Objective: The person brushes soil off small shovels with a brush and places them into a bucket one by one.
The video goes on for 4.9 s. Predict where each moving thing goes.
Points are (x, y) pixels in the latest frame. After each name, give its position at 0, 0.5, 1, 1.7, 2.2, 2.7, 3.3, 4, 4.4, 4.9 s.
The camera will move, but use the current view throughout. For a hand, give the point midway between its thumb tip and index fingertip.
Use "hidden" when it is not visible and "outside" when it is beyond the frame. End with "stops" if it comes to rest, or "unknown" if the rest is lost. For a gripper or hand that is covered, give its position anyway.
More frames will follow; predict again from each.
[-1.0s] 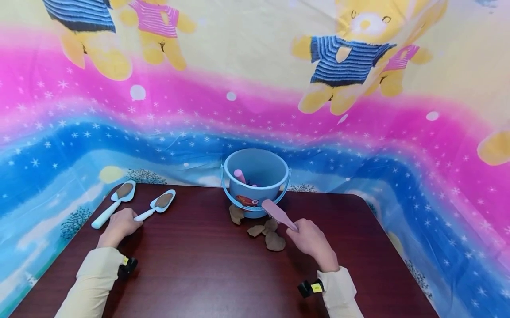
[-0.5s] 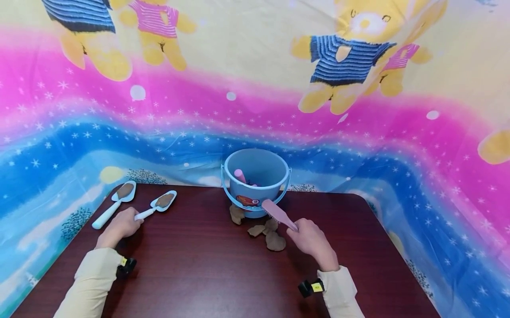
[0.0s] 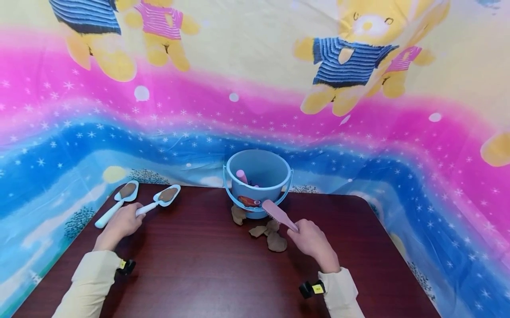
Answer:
pink brush: (282, 216) (279, 216) (275, 217) (257, 221) (256, 222) (257, 222) (261, 220) (264, 218) (270, 215) (274, 213)
small light blue shovel: (158, 202) (179, 210) (213, 228) (243, 220) (242, 218) (241, 219) (237, 218) (232, 218) (227, 215) (229, 214)
left hand: (145, 214) (163, 219) (197, 232) (233, 226) (233, 224) (231, 226) (227, 222) (221, 221) (216, 219) (218, 218)
right hand: (295, 237) (294, 238) (289, 239) (271, 244) (270, 245) (271, 246) (276, 243) (277, 239) (283, 237) (285, 235)

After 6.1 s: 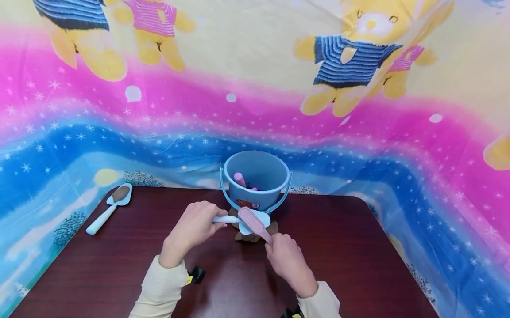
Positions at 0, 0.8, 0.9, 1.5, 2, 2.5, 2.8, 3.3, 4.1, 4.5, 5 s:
pink brush: (257, 226) (274, 218) (275, 217) (270, 217) (258, 226) (264, 224) (272, 220) (282, 216) (289, 210) (288, 209) (282, 209)
small light blue shovel: (239, 220) (231, 214) (230, 214) (234, 217) (239, 221) (235, 219) (231, 217) (229, 214) (239, 218) (242, 216) (248, 215)
left hand: (229, 225) (220, 218) (220, 218) (223, 221) (228, 225) (224, 223) (220, 221) (217, 218) (228, 228) (231, 228) (237, 230)
right hand: (272, 250) (286, 241) (288, 240) (283, 240) (273, 248) (278, 245) (285, 241) (294, 236) (301, 232) (299, 232) (293, 234)

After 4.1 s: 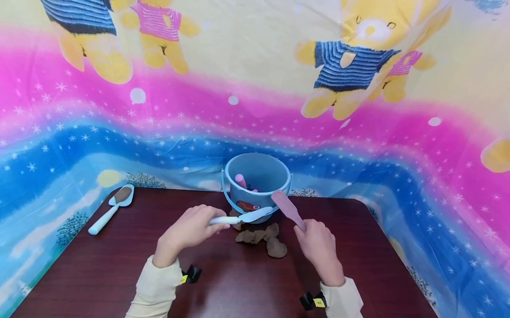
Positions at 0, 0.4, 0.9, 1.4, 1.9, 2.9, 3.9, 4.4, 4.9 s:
pink brush: (290, 211) (288, 210) (282, 210) (266, 218) (256, 224) (270, 218) (269, 217) (258, 222) (255, 224)
left hand: (230, 229) (232, 228) (238, 230) (240, 230) (230, 230) (217, 232) (221, 232) (228, 234) (226, 234)
right hand: (301, 232) (300, 232) (294, 234) (278, 242) (272, 249) (281, 242) (282, 240) (271, 246) (269, 248)

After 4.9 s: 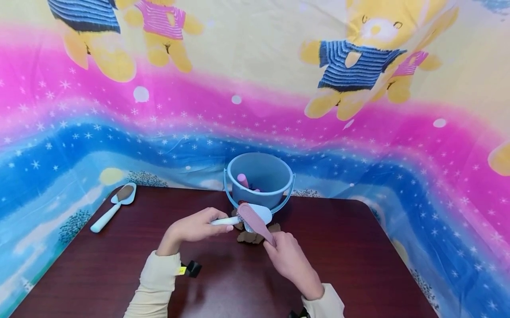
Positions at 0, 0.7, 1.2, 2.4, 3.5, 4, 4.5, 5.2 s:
pink brush: (257, 224) (268, 218) (280, 213) (261, 221) (284, 211) (285, 217) (281, 221) (278, 224)
small light blue shovel: (239, 219) (239, 216) (237, 212) (243, 217) (236, 210) (228, 195) (228, 171) (241, 164)
left hand: (229, 233) (224, 231) (223, 229) (233, 232) (223, 227) (222, 212) (225, 182) (240, 165)
right hand: (271, 249) (280, 243) (290, 238) (274, 246) (294, 236) (297, 239) (298, 243) (293, 246)

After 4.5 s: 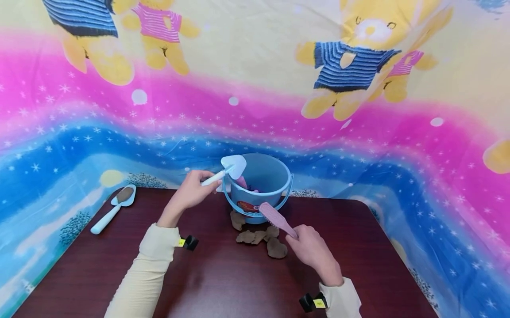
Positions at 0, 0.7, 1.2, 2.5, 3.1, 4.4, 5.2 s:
pink brush: (279, 221) (276, 223) (273, 225) (271, 226) stops
small light blue shovel: (226, 171) (239, 164) (241, 168) (233, 176) stops
small light blue shovel: (117, 208) (117, 208) (117, 208) (117, 208) (117, 208) (114, 207) (140, 205)
left hand: (223, 182) (237, 166) (244, 166) (227, 156) (143, 196) (111, 214) (139, 209)
right hand: (295, 243) (291, 246) (289, 246) (286, 247) stops

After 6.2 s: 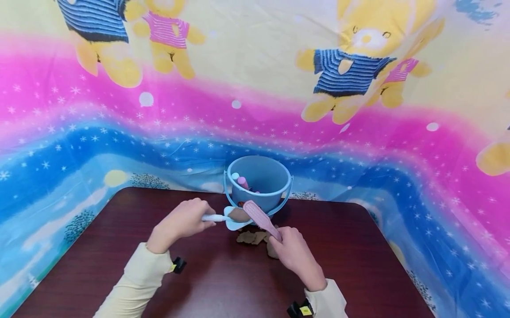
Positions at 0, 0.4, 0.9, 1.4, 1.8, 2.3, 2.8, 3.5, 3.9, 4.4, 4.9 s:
pink brush: (264, 221) (259, 223) (257, 226) (259, 227) (262, 226) (266, 224) (272, 221) (266, 222) (255, 226) (265, 224) (278, 217)
small light blue shovel: (225, 218) (242, 221) (241, 221) (241, 222) (240, 221) (239, 220) (227, 217) (236, 218) stops
left hand: (216, 224) (234, 228) (235, 231) (234, 229) (233, 229) (231, 227) (221, 225) (228, 225) (233, 226) (232, 225) (227, 224)
right hand: (275, 243) (271, 245) (272, 250) (275, 252) (277, 248) (280, 245) (283, 242) (277, 244) (268, 248) (277, 247) (289, 241)

